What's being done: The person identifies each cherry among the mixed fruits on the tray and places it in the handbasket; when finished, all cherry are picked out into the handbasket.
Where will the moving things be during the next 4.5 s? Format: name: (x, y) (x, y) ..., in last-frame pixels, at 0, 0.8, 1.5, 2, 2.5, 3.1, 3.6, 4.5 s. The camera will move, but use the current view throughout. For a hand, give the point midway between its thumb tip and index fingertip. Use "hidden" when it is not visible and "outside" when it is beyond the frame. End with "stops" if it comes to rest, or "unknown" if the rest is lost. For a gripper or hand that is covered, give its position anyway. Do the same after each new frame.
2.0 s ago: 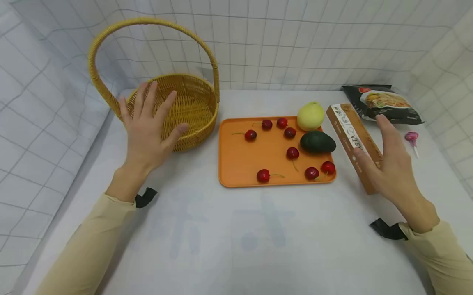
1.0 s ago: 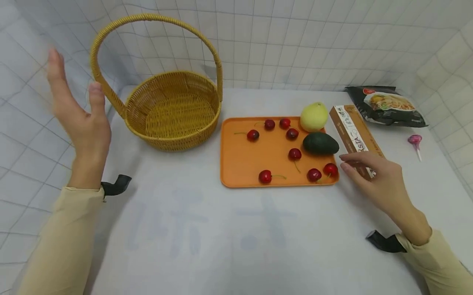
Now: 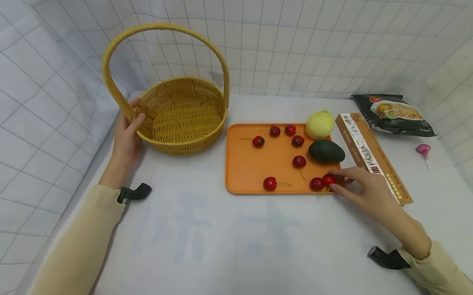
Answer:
red cherry: (329, 180) (326, 169) (246, 132) (222, 106) (213, 113) (194, 114) stops
red cherry: (258, 142) (258, 142) (258, 142) (258, 142) (258, 142) (258, 142) (258, 142) (247, 142)
right hand: (324, 181) (320, 172) (239, 133) (214, 106) (208, 112) (237, 107) (245, 123) (239, 143)

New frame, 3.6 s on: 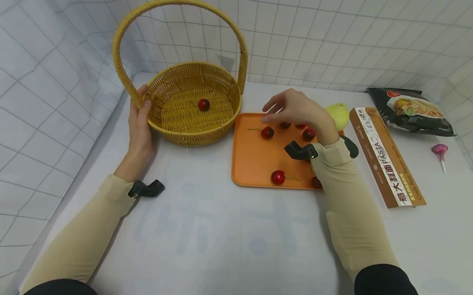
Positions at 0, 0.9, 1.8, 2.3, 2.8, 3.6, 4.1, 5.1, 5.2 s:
red cherry: (267, 133) (257, 136) (242, 105) (211, 122) stops
red cherry: (285, 125) (285, 125) (285, 125) (285, 125) (285, 125) (285, 125) (281, 126) (250, 129) (251, 129)
right hand: (256, 116) (249, 137) (235, 108) (221, 107) (238, 96) (273, 100) (271, 119) (240, 130) (241, 130)

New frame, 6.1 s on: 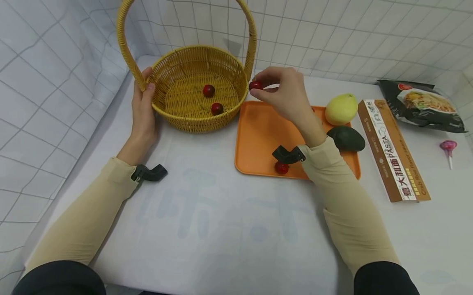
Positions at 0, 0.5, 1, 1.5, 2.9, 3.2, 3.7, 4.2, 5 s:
red cherry: (256, 86) (241, 86) (229, 106) stops
red cherry: (308, 113) (308, 113) hidden hidden (292, 121) (286, 125) (278, 114) (245, 92) (196, 107)
right hand: (244, 88) (240, 84) (253, 83) (276, 86) (283, 122) (276, 127) (267, 117) (233, 92) (212, 79)

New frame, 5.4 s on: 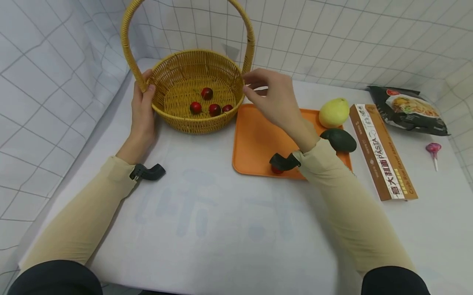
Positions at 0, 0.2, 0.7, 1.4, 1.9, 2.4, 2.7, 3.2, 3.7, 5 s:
red cherry: (276, 170) (276, 170) (276, 170) (276, 170) (276, 170) (275, 166) (273, 165) (268, 147) (243, 116) (187, 92)
right hand: (236, 85) (248, 92) (262, 117) (265, 147) (268, 158) (268, 167) (265, 166) (260, 151) (234, 118) (191, 80)

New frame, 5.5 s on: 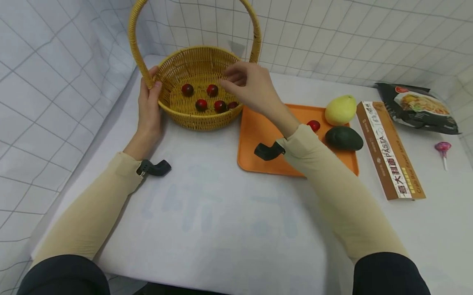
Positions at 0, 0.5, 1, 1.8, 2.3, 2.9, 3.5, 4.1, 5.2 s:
red cherry: (313, 126) (313, 126) (313, 126) (307, 128) (289, 130) (270, 138) (259, 145) (253, 104) (225, 97)
right hand: (217, 80) (253, 96) (284, 101) (299, 120) (281, 130) (261, 141) (250, 147) (243, 107) (226, 84)

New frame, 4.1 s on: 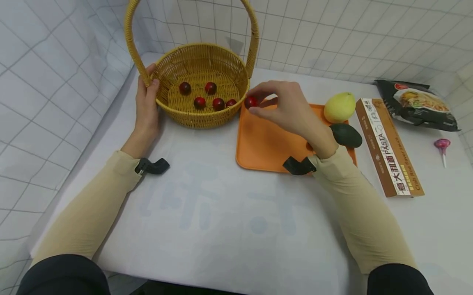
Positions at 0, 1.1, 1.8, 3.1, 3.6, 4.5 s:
red cherry: (251, 102) (223, 95) stops
red cherry: (313, 144) (313, 144) (313, 144) (313, 144) (311, 143) (295, 138)
dark green avocado: (344, 135) (344, 135) (344, 135) hidden hidden (359, 140)
right hand: (241, 105) (224, 82) (272, 105) (306, 140) (302, 145) (288, 141)

